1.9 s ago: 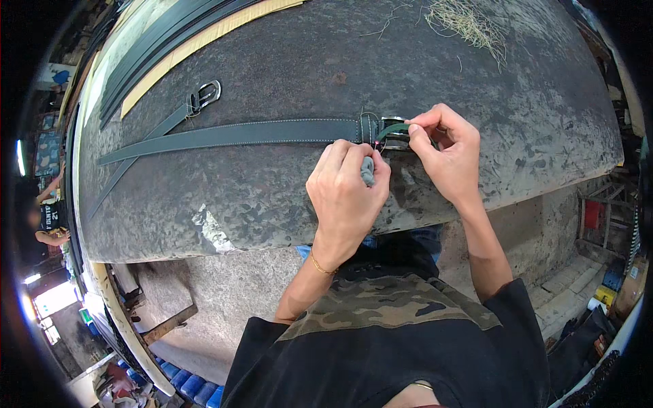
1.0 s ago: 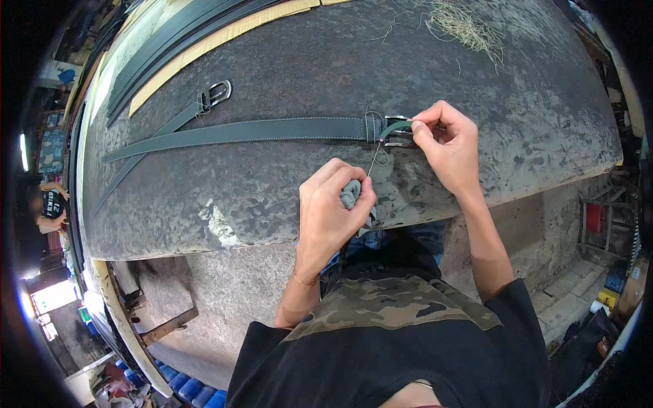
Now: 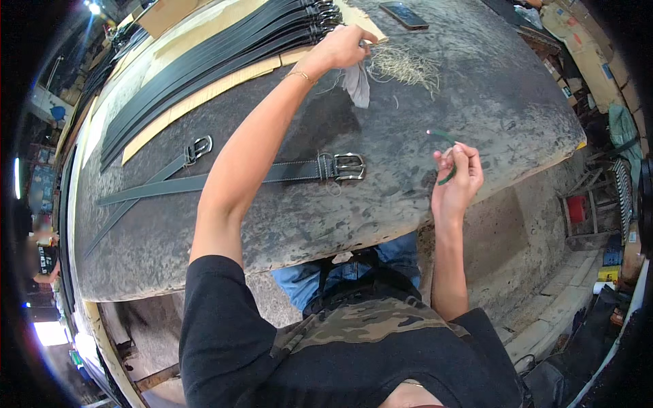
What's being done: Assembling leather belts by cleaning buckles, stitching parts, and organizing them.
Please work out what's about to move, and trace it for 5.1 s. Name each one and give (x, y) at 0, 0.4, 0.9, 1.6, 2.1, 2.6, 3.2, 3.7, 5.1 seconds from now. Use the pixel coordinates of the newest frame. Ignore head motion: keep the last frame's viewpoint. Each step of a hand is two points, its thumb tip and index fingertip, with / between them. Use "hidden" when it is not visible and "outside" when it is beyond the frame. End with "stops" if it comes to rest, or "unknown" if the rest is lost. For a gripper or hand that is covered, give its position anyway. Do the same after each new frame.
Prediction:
black leather belt with silver buckle: (273, 172) (273, 172) (219, 176) (234, 165) (240, 165) (252, 164) (255, 167) (253, 167) (244, 169)
curved green incense coil piece: (453, 144) (460, 140) (458, 140) (449, 135) (379, 125) (373, 134) (366, 147) (365, 150) (345, 163)
gray cloth rag: (356, 82) (276, 163) (280, 201) (332, 157) (322, 169) (314, 173) (306, 181) (307, 179) (290, 193)
left hand: (375, 52)/(374, 46) (313, 118)/(311, 100) (298, 165)/(307, 156) (346, 157)/(337, 143) (334, 162)/(331, 158) (328, 166)/(323, 165) (324, 178)/(317, 174) (322, 176)/(317, 173) (306, 189)/(300, 185)
right hand: (462, 148)/(458, 147) (465, 143)/(462, 143) (464, 143)/(459, 142) (454, 135)/(448, 135) (384, 128)/(382, 131) (380, 136)/(377, 139) (372, 147)/(374, 152) (370, 148)/(372, 154) (352, 164)/(356, 166)

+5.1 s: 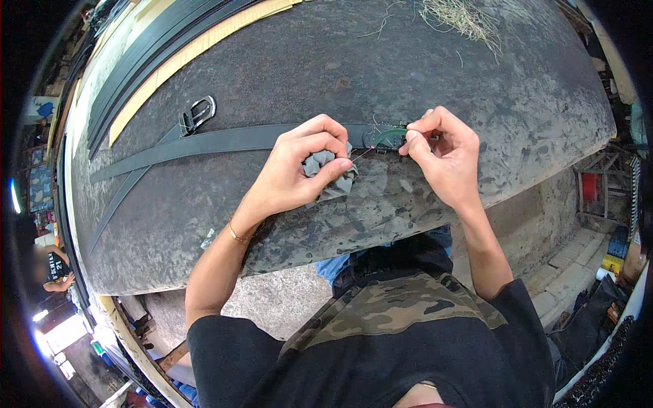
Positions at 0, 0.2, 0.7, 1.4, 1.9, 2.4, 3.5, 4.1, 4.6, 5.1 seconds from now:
curved green incense coil piece: (398, 132) (398, 131) (518, 123) (551, 159) (565, 160) (572, 199) (438, 93) (429, 127) (427, 129) (428, 123)
gray cloth rag: (329, 171) (328, 172) (372, 76) (494, 159) (488, 175) (564, 125) (352, 198) stops
left hand: (350, 167)/(341, 161) (349, 165)/(340, 159) (413, 30)/(405, 20) (489, 153)/(501, 122) (473, 200)/(492, 174) (557, 158)/(562, 144) (383, 158)/(384, 150) (378, 154)/(378, 148) (378, 155)/(377, 149) (377, 159)/(378, 153)
right hand: (407, 133)/(413, 137) (406, 133)/(412, 136) (522, 133)/(521, 120) (551, 183)/(553, 171) (566, 166)/(568, 172) (579, 203)/(577, 201) (447, 106)/(440, 100) (435, 130)/(439, 133) stops

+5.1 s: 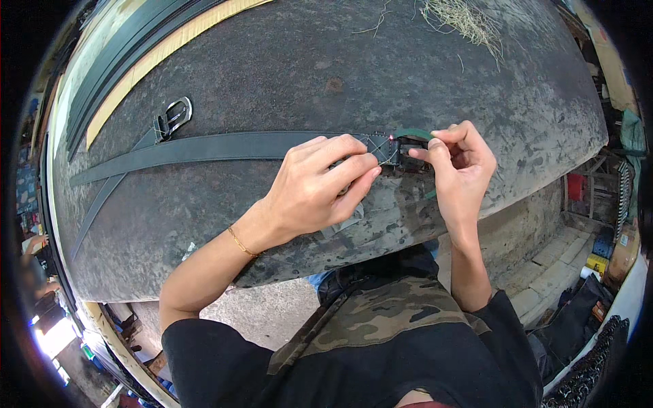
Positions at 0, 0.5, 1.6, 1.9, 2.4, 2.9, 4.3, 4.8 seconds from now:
black leather belt with silver buckle: (250, 145) (250, 148) (214, 169) (249, 155) (230, 157) (226, 158) (242, 146) (238, 148)
curved green incense coil piece: (424, 134) (432, 128) (550, 172) (571, 188) (540, 130) (425, 107) (397, 126) (395, 127)
gray cloth rag: (345, 216) (346, 219) (324, 180) (324, 191) (329, 193) (339, 182) (341, 195) (338, 196)
left hand: (369, 172)/(371, 166) (369, 172)/(370, 168) (368, 104)/(354, 86) (351, 144)/(350, 118) (340, 143)/(337, 139) (350, 149)/(345, 136) (350, 144)/(347, 140) (344, 141)/(343, 138)
right hand: (430, 138)/(434, 142) (437, 132)/(439, 133) (548, 186)/(551, 182) (566, 187)/(568, 179) (543, 142)/(542, 124) (432, 111)/(429, 111) (405, 132)/(408, 131) (405, 132)/(406, 131)

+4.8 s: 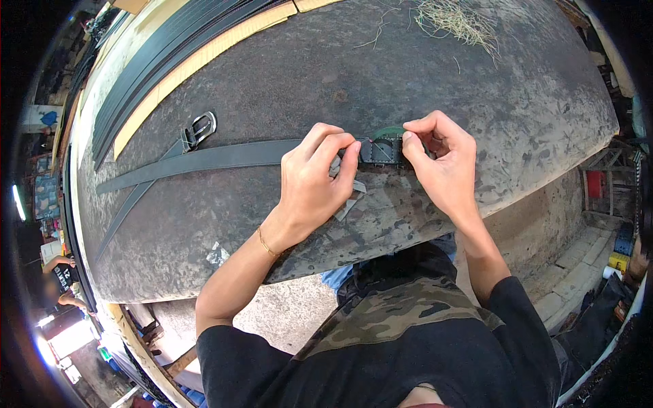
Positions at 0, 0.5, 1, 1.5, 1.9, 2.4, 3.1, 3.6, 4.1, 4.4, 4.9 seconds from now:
black leather belt with silver buckle: (257, 153) (248, 156) (248, 156) (248, 156) (258, 158) (245, 160) (261, 157) (267, 156) (270, 156) (266, 156) (292, 155)
curved green incense coil piece: (398, 130) (487, 110) (529, 141) (540, 141) (540, 140) (542, 141) (463, 126) (420, 146) (418, 148) (417, 147) (511, 145)
gray cloth rag: (349, 196) (352, 147) (391, 21) (341, 193) (349, 190) (328, 191) hidden hidden hidden hidden (391, 48)
left hand: (353, 145)/(350, 142) (371, 72)/(364, 69) outside (365, 154)/(374, 144) (361, 157)/(366, 146) (358, 155)/(363, 145) (361, 155)/(367, 153) (363, 156)/(368, 154) (363, 157)/(369, 155) (362, 157)/(367, 154) outside
right hand: (408, 134)/(409, 133) (492, 119)/(490, 112) (534, 147)/(535, 142) (541, 149)/(542, 141) (542, 149)/(543, 142) (545, 151)/(544, 143) (472, 136)/(471, 131) (429, 151)/(434, 152) (427, 153)/(433, 155) (426, 151)/(431, 151) (518, 158)/(518, 144)

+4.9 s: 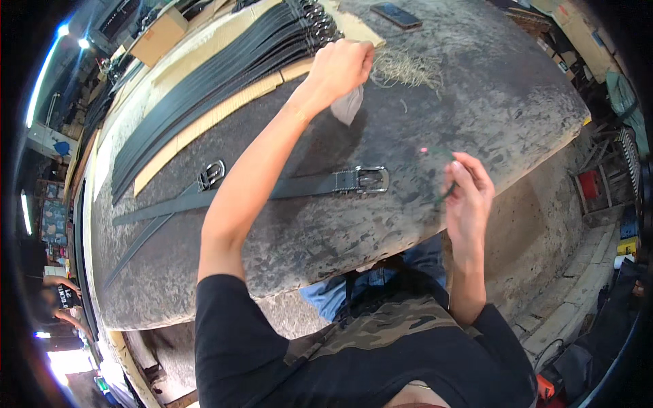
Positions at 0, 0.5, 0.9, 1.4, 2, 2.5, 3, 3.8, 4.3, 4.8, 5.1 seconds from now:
black leather belt with silver buckle: (276, 189) (276, 189) (249, 208) (248, 211) (250, 212) (245, 212) (268, 181) (264, 181) (265, 181) (274, 177) (274, 177)
curved green incense coil piece: (449, 156) (539, 193) (536, 166) (545, 169) (538, 161) (543, 165) (536, 168) (532, 165) (484, 134) (486, 135) (523, 156)
gray cloth rag: (348, 104) (344, 108) (354, 202) (280, 223) (280, 224) (305, 197) (331, 170) (322, 187) (324, 159) (386, 163) (387, 161)
left hand: (366, 59)/(364, 57) (356, 84)/(347, 72) (332, 236)/(340, 217) (307, 238)/(294, 237) (328, 237)/(321, 211) (313, 214)/(325, 199) (342, 160)/(340, 157) (327, 189)/(339, 179) (353, 184)/(355, 168) (362, 185)/(373, 167) (364, 184)/(373, 165)
right hand: (457, 165)/(457, 154) (539, 199)/(541, 188) (537, 174)/(538, 164) (542, 180)/(547, 173) (535, 173)/(540, 165) (534, 179)/(538, 174) (535, 174)/(538, 167) (536, 175)/(535, 162) (489, 144)/(488, 131) (491, 146)/(491, 134) (525, 168)/(526, 156)

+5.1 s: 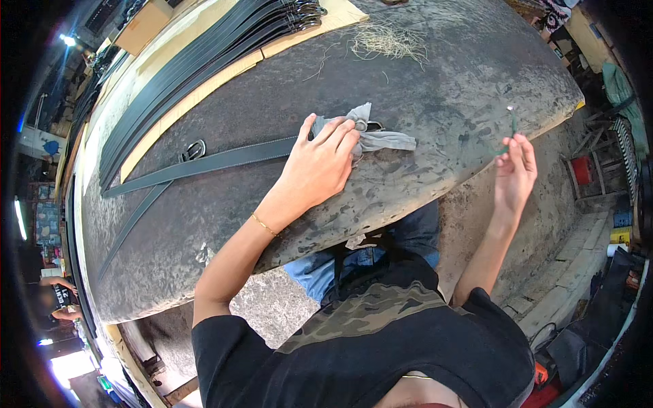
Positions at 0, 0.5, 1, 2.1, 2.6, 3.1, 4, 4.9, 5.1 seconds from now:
black leather belt with silver buckle: (249, 154) (249, 154) (249, 154) (229, 158) (237, 154) (221, 159) (218, 84) (198, 88) (204, 86)
curved green incense coil piece: (513, 131) (557, 157) (517, 121) stops
gray cloth rag: (369, 133) (248, 83) (286, 112) (275, 123) (276, 120) (267, 131) (296, 217) stops
left hand: (347, 156)/(356, 137) (230, 98)/(226, 90) (273, 119)/(273, 111) (284, 126)/(277, 126) (325, 148)/(321, 121) (329, 149)/(310, 134) (153, 159)/(150, 148) (124, 156)/(114, 156) (128, 151)/(121, 153)
right hand: (515, 143)/(517, 132) (557, 163)/(559, 157) (523, 120)/(522, 116) (378, 145)/(364, 115) (384, 145)/(377, 109) (380, 149)/(373, 119) outside (333, 9)/(334, 5) (344, 6)/(349, 2)

